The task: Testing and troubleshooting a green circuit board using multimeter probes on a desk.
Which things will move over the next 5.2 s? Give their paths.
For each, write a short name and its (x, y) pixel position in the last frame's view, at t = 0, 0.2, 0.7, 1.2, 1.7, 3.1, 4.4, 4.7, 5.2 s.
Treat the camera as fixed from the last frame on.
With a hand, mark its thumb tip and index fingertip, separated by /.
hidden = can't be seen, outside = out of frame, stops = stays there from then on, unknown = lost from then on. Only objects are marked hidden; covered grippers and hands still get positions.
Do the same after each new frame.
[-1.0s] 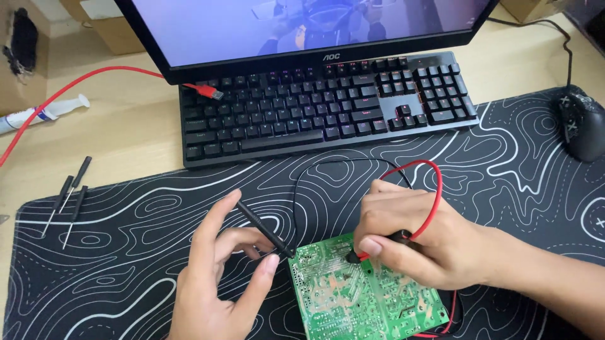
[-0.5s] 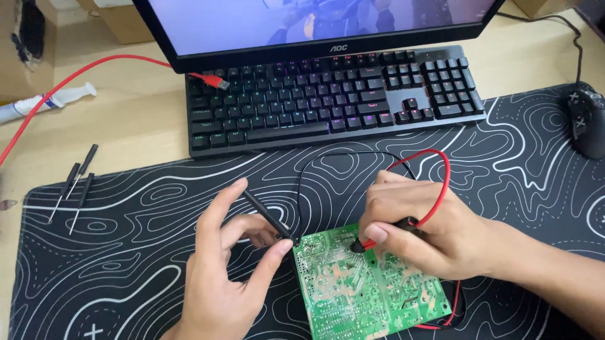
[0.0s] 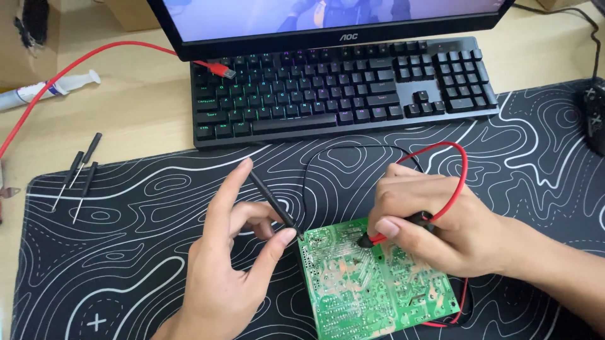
black multimeter probe: (275, 204) (275, 201) (275, 199) (279, 201) (276, 204) (271, 208) (252, 216) (254, 214) (256, 219)
red multimeter probe: (393, 229) (394, 229) (392, 227) (393, 227) (416, 200) (436, 169) (424, 219) (424, 220) (428, 224)
left hand: (290, 234)/(245, 163) (289, 233)/(247, 160) (290, 233)/(249, 158) (291, 234)/(252, 162) (291, 236)/(251, 165) (287, 238)/(244, 167) (276, 239)/(233, 174) (277, 238)/(236, 173) (280, 243)/(238, 175)
right hand: (381, 224)/(380, 245) (380, 222)/(380, 245) (380, 220)/(375, 241) (379, 220)/(376, 239) (412, 184)/(396, 207) (424, 135)/(422, 182) (405, 206)/(415, 228) (406, 205)/(417, 227) (414, 208)/(415, 232)

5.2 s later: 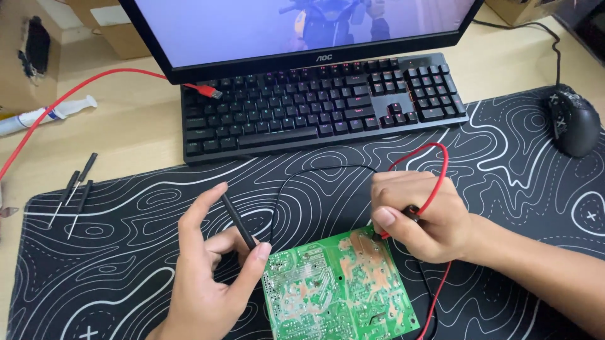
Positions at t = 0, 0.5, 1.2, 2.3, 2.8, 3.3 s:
black multimeter probe: (241, 227) (241, 227) (279, 291) (248, 317) (242, 336) hidden
red multimeter probe: (396, 223) (406, 250) (399, 259) (398, 259) stops
left hand: (265, 249)/(223, 186) (263, 249)/(222, 190) (293, 302)/(279, 251) outside/(238, 326) outside outside
right hand: (381, 208)/(386, 231) (390, 241)/(396, 261) (382, 255)/(394, 269) (381, 252)/(391, 269) (383, 246)/(391, 263) (378, 247)/(388, 264)

